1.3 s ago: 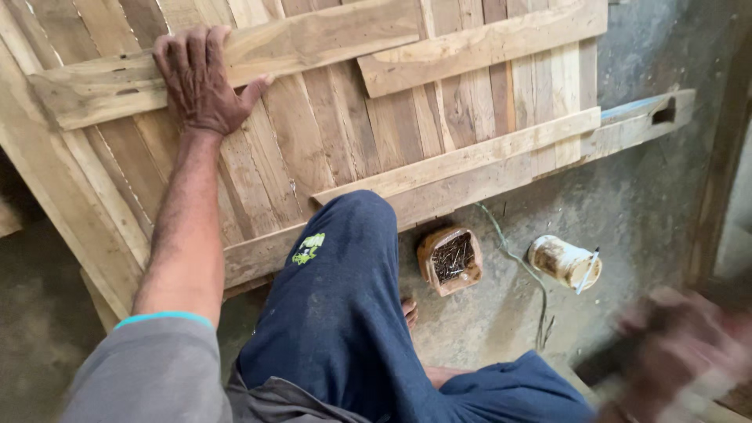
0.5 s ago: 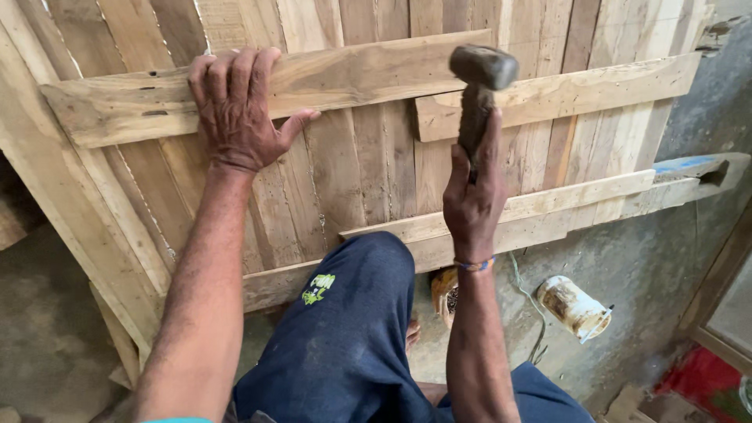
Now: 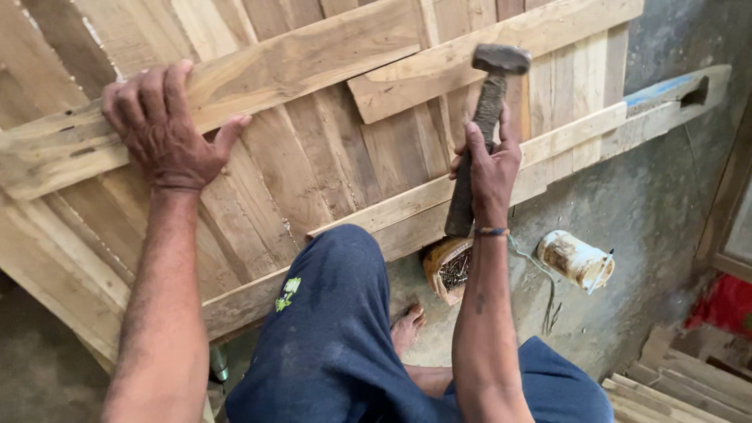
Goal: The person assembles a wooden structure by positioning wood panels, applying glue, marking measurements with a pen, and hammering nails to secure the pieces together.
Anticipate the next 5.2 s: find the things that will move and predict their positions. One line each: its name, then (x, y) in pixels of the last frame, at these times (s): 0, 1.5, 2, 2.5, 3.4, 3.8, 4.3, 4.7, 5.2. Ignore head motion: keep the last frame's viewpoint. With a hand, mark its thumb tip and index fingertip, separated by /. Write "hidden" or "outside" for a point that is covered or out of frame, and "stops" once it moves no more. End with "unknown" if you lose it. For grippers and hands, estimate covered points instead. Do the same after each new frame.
dark metal hammer: (485, 127) (478, 145) stops
stained white glue jar: (576, 260) (576, 260) (576, 260) (590, 257) (731, 235) (720, 217) (685, 217) (539, 218) (444, 144)
white pen with black tip: (600, 271) (600, 271) (600, 271) (621, 263) outside outside outside (591, 253) (453, 164)
right hand: (469, 126)/(496, 98) (483, 287)/(483, 280) (552, 263)/(565, 263) (584, 259)/(634, 266) (720, 248)/(738, 240) (697, 246)/(716, 204) (649, 266)/(676, 208) (539, 261)/(609, 175) (441, 191)/(461, 105)

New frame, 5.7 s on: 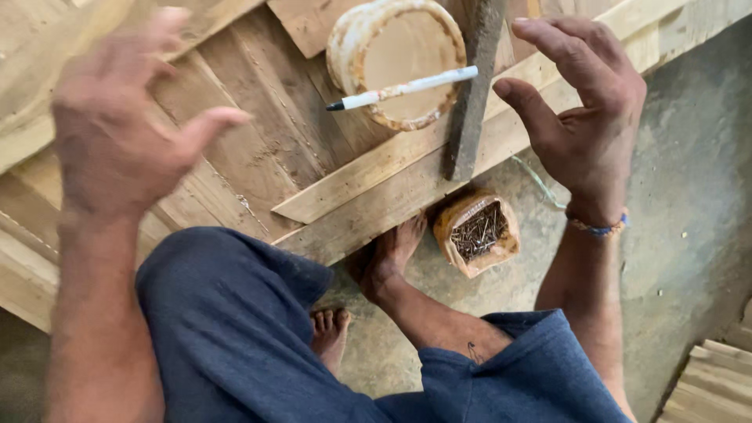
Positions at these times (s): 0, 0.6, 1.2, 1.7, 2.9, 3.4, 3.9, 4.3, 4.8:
stained white glue jar: (395, 62) (395, 62) (426, 74) (435, 108) (414, 84) stops
white pen with black tip: (403, 89) (492, 138) (561, 114) (463, 142) (456, 135) (442, 131) (459, 147) (457, 148) (453, 148)
left hand: (231, 119)/(154, 21) (428, 169)/(430, 166) (440, 151)/(386, 30) (440, 158)/(444, 85) (420, 157)/(351, 21) (447, 172)/(446, 160) (449, 185)/(447, 177) (441, 187)/(438, 175) (442, 190)/(440, 178)
right hand: (500, 94)/(528, 38) (479, 176)/(471, 144) (579, 154)/(590, 138) (475, 156)/(481, 149) (504, 162)/(494, 169) (459, 182)/(447, 187) (532, 154)/(486, 123) (577, 139)/(476, 113) (553, 147)/(502, 119)

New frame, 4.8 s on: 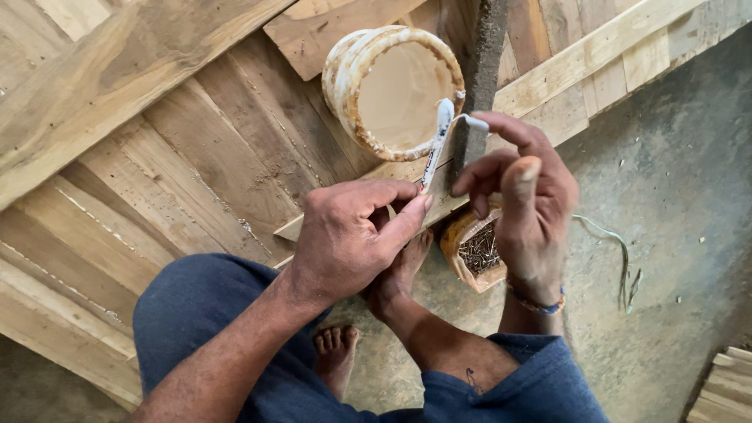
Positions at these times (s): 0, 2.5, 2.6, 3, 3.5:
white pen with black tip: (434, 156) outside outside outside outside
left hand: (422, 205)/(421, 191) outside outside outside outside

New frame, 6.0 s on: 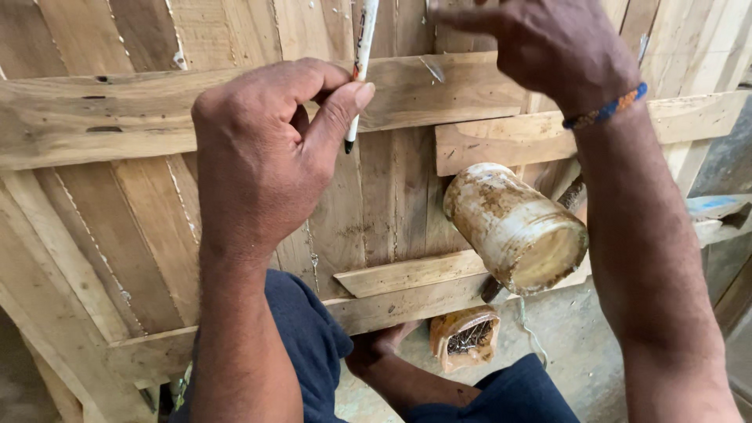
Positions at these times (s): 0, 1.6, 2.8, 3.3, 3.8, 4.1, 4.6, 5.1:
white pen with black tip: (362, 61) (366, 60) (371, 80) (363, 75) (375, 80) (385, 85) (377, 85) (368, 99)
left hand: (364, 76)/(352, 87) (364, 85)/(353, 94) (363, 109)/(349, 116) (359, 107)/(347, 111) (370, 112)/(360, 116) (383, 114)/(366, 112) (378, 112)/(360, 114) (369, 112)/(353, 121)
right hand: (519, 14)/(444, 8) (500, 7)/(476, 23) unknown

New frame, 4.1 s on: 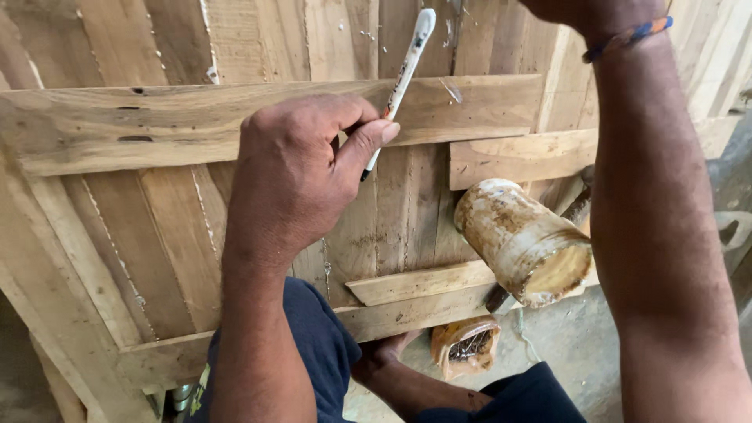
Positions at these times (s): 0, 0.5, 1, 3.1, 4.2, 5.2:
white pen with black tip: (398, 92) (391, 92) (382, 105) (437, 128) (391, 124) (483, 188)
left hand: (396, 119)/(379, 118) (391, 117)/(373, 119) (382, 117)/(366, 125) (431, 151)/(418, 146) (389, 127)/(381, 138) (465, 213)/(454, 198)
right hand: (488, 8)/(444, 27) (506, 48)/(453, 64) (557, 114)/(556, 54) (719, 237)/outside (453, 145)/(465, 121) (563, 238)/(490, 175)

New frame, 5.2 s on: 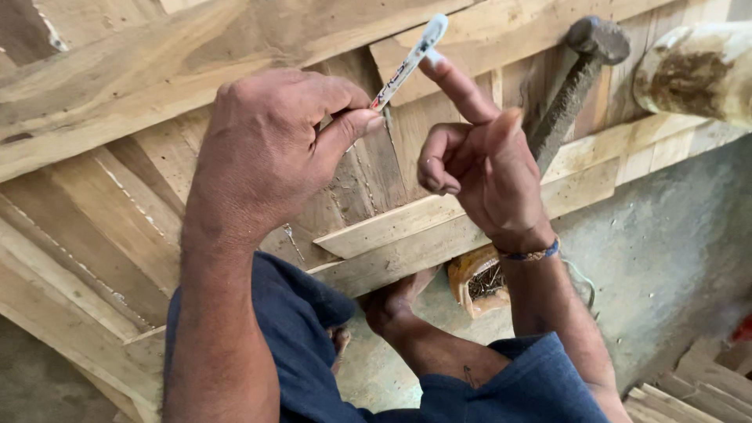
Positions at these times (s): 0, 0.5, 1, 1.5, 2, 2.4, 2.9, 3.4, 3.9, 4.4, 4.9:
white pen with black tip: (397, 80) (384, 111) (356, 96) (332, 94) (349, 97) (324, 135) (374, 97) (426, 130) (429, 141) (374, 93) (376, 74)
left hand: (380, 118)/(366, 103) (369, 145)/(360, 152) (362, 109)/(344, 105) (338, 114)/(319, 113) (340, 109)/(326, 104) (335, 104)/(302, 116) (356, 118)/(339, 113) (403, 151)/(389, 147) (401, 164)/(393, 162) (354, 119)/(334, 115) (350, 104)/(334, 99)
right hand: (515, 121)/(437, 69) (604, 117)/(473, 93) (392, 175)/(403, 119) (383, 185)/(391, 150) (376, 191)/(390, 126) (384, 191)/(396, 133) (449, 159)/(466, 118) (535, 167)/(446, 110) (537, 188)/(474, 107) (523, 165)/(554, 130) (488, 183)/(522, 135)

